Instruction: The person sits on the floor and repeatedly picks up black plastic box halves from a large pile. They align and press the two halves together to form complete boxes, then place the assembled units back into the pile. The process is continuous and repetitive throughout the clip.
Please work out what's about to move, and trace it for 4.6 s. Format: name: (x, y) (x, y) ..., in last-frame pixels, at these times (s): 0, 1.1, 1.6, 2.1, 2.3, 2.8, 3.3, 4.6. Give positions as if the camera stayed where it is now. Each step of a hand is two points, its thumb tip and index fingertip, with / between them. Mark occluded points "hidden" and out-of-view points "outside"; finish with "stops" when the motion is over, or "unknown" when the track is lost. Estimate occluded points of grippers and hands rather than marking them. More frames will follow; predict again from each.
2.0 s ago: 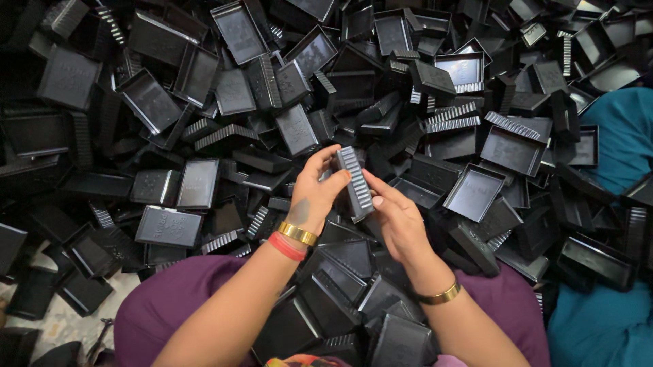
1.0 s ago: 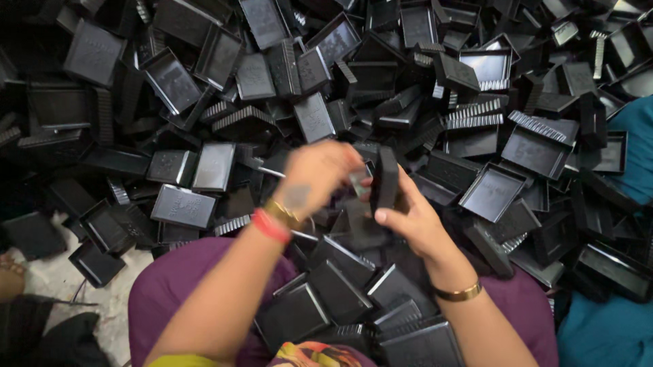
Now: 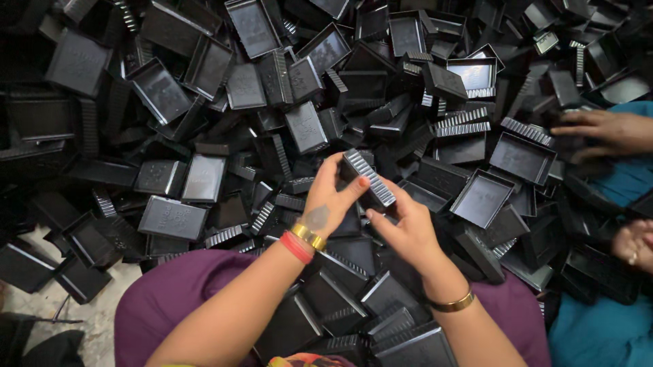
black ribbed box half: (371, 178) (408, 326) stops
black ribbed box half: hidden (389, 197) (418, 192) (380, 191) (384, 184) (378, 193) (333, 300) (333, 300)
left hand: (369, 178)/(350, 149) (373, 198)/(371, 179) (351, 141)/(348, 143) (355, 189)/(352, 155) (372, 198)/(362, 161) (365, 188)/(354, 164) (387, 184)/(389, 182) (226, 153)/(223, 102)
right hand: (367, 213)/(376, 176) (381, 223)/(383, 170) (431, 174)/(406, 178) (369, 201)/(371, 168) (381, 200)/(384, 168) (367, 228)/(379, 180) (464, 168)/(444, 169) (383, 177)/(389, 163)

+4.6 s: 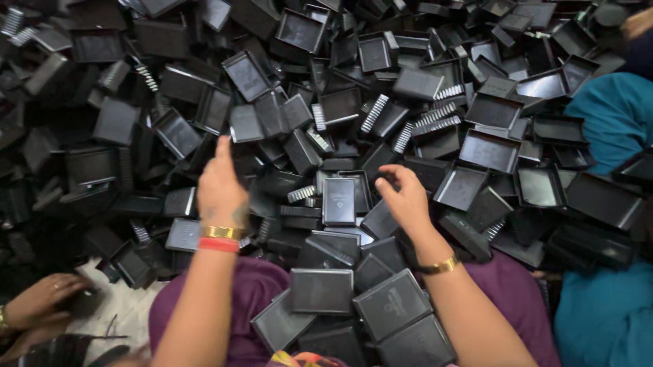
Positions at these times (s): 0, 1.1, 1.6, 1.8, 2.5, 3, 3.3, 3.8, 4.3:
black ribbed box half: (382, 168) (359, 183) (379, 169) (369, 203) (414, 299) (404, 274) stops
black ribbed box half: hidden hidden hidden hidden hidden (306, 183) (346, 165) (403, 198) (393, 214)
black plastic box half: hidden hidden hidden hidden hidden hidden hidden (279, 189) (370, 210)
left hand: (235, 178)/(227, 136) (358, 207)/(334, 157) (351, 206)/(331, 156) (359, 214)/(339, 159) (305, 198)/(295, 172) (306, 189)/(295, 176) (337, 176)/(325, 172) (266, 188)/(263, 184) (379, 212)/(364, 206)
right hand: (377, 183)/(381, 169) (366, 195)/(358, 174) (398, 184)/(383, 163) (375, 202)/(364, 183) (385, 253)/(384, 268) (375, 206)/(363, 194) (375, 215)/(384, 168) (402, 187)/(384, 187) (378, 214)/(384, 171)

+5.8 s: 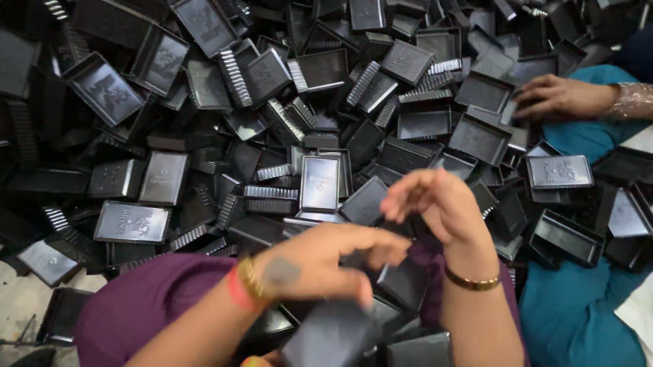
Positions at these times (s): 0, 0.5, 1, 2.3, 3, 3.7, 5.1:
black ribbed box half: (332, 334) (308, 355) (308, 355) (308, 355) (308, 355) (308, 355) hidden
black ribbed box half: hidden hidden hidden hidden hidden (387, 175) (373, 148)
right hand: (429, 173)/(393, 190) (374, 174)/(363, 170) (387, 164)/(377, 157) (384, 159)/(375, 155) (361, 177)/(360, 171) (404, 183)/(409, 165) (363, 144)/(390, 103)

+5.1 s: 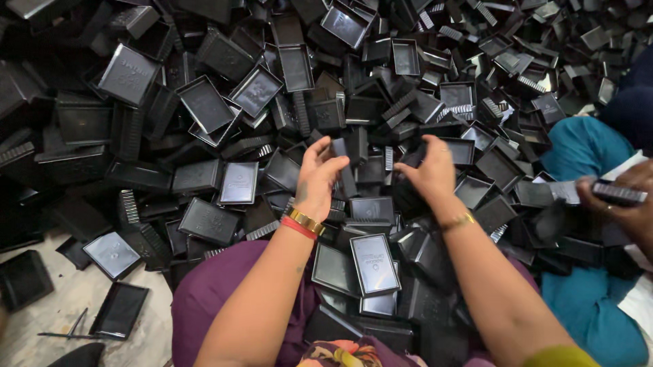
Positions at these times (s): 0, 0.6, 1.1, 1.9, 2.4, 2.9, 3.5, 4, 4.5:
black ribbed box half: (410, 168) (403, 210) (382, 186) (370, 205) (328, 291) stops
black plastic box half: (343, 168) (389, 198) (370, 191) hidden hidden hidden hidden hidden hidden
black ribbed box half: hidden hidden hidden hidden hidden (411, 149) (310, 149) (272, 149) (285, 148)
left hand: (344, 163)/(333, 140) (397, 204)/(385, 163) (374, 180)/(367, 159) (375, 186)/(354, 186) (330, 155)/(320, 147) (360, 157)/(339, 136) (264, 135)/(300, 127) (255, 138)/(251, 137) (273, 136)/(254, 136)
right hand: (396, 166)/(422, 134) (419, 178)/(408, 175) (380, 217)/(384, 175) (394, 210)/(380, 211) (371, 150)/(381, 152) (411, 140)/(419, 133) (382, 203)/(384, 180) (382, 172)/(383, 164) (331, 96)/(339, 88)

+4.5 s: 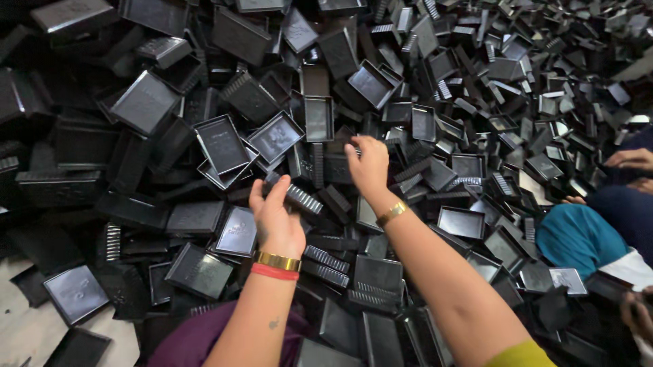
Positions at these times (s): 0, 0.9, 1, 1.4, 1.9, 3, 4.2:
black ribbed box half: (293, 194) (286, 196) (280, 195) (274, 195) (268, 194) (284, 196) (325, 203)
left hand: (284, 182)/(262, 175) (275, 183)/(259, 179) (269, 183)/(255, 179) (262, 183)/(258, 185) (255, 182)/(260, 185) (270, 182)/(268, 184) (309, 181)/(303, 185)
right hand: (346, 147)/(354, 140) (371, 219)/(371, 198) (364, 228)/(360, 201) (412, 229)/(409, 204) (383, 346)/(356, 314) (396, 177)/(405, 160) (358, 191)/(364, 187)

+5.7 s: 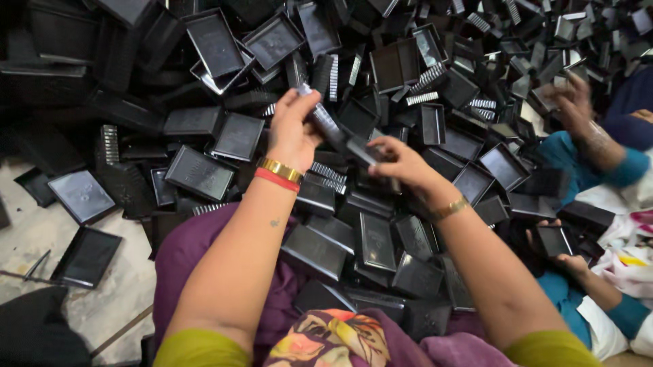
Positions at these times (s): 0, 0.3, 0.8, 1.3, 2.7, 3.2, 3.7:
black ribbed box half: (322, 118) (357, 130) (366, 133) (374, 139) (378, 293) stops
black plastic box half: (369, 159) (375, 133) (386, 139) (392, 144) hidden hidden hidden
black plastic box half: hidden hidden hidden hidden (401, 175) (410, 188) (400, 180)
black plastic box half: hidden hidden hidden hidden hidden (351, 142) (386, 184)
left hand: (315, 99)/(306, 92) (359, 133)/(350, 93) (369, 142)/(359, 96) (377, 150)/(369, 96) (335, 156)/(331, 140) (349, 175)/(346, 126) (399, 203)/(398, 144)
right hand: (374, 168)/(370, 142) (391, 150)/(386, 129) (406, 152)/(401, 134) (411, 156)/(405, 136) (440, 169)/(391, 162) (430, 192)/(405, 173) (414, 194)/(407, 170)

